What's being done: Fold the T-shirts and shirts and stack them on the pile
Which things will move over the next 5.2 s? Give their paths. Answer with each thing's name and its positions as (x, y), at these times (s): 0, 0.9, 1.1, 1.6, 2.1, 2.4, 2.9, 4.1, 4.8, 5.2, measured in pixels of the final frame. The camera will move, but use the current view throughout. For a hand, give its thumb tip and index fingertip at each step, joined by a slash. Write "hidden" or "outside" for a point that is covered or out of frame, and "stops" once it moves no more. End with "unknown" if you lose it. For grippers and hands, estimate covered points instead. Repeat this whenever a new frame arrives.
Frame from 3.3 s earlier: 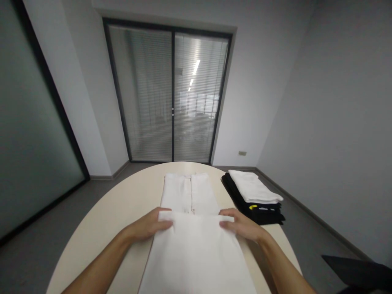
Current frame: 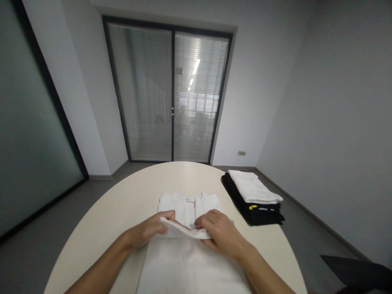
white T-shirt: (192, 249) (190, 248) (190, 248) (191, 248) (191, 247) (191, 241) (192, 246) (193, 240) (189, 217) (190, 206)
right hand: (204, 237)/(197, 230) (214, 213)/(214, 207) (216, 212)/(216, 208) (218, 203)/(219, 196) (217, 205)/(218, 195) (218, 197)/(215, 197) (216, 202)/(212, 198) (199, 222)/(200, 209) (193, 234)/(191, 215) (196, 224)/(196, 208)

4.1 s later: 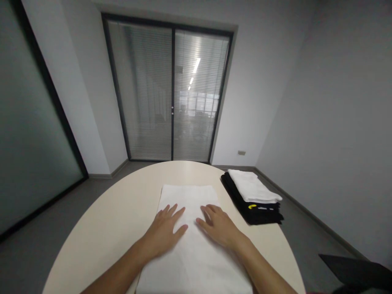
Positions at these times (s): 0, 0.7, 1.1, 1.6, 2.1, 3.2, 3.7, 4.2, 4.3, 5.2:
white T-shirt: (192, 238) (188, 216) (190, 205) (191, 209) (192, 241) (191, 245) (191, 243) (190, 235) (190, 230) (189, 229)
left hand: (183, 225)/(184, 209) (178, 233)/(181, 211) (178, 226)/(181, 208) (184, 243)/(189, 228) (179, 220)/(181, 217) (161, 208)/(161, 205) (165, 202)/(161, 203) (161, 191)/(157, 193) (161, 191)/(158, 192) (160, 219)/(164, 219)
right hand: (198, 220)/(200, 208) (192, 232)/(190, 214) (195, 223)/(195, 207) (197, 241)/(196, 214) (200, 242)/(197, 237) (219, 205)/(221, 207) (218, 200)/(221, 200) (221, 195)/(222, 196) (222, 195)/(222, 195) (224, 229)/(219, 222)

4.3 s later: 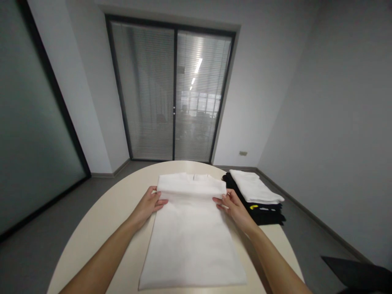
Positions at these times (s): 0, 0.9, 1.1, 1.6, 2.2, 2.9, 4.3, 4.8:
left hand: (163, 190)/(160, 191) (162, 218)/(166, 217) (160, 214)/(160, 220) (159, 224)/(168, 211) (164, 212)/(170, 201) (178, 217)/(182, 201) (185, 225)/(189, 207) (186, 216)/(189, 203)
right hand: (224, 194)/(224, 195) (225, 228)/(221, 221) (229, 237)/(223, 230) (223, 231)/(220, 226) (226, 234)/(215, 217) (210, 216)/(209, 204) (206, 215)/(203, 199) (202, 231)/(198, 211)

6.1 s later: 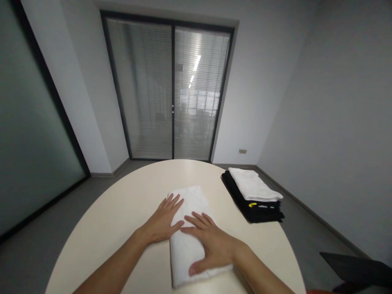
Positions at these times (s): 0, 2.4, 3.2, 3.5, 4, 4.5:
white T-shirt: (195, 234) (252, 187) (258, 190) stops
left hand: (183, 224)/(184, 202) (172, 212)/(170, 200) (176, 218)/(175, 202) unknown
right hand: (194, 275)/(183, 229) (246, 176)/(249, 175) (189, 219)/(192, 202) unknown

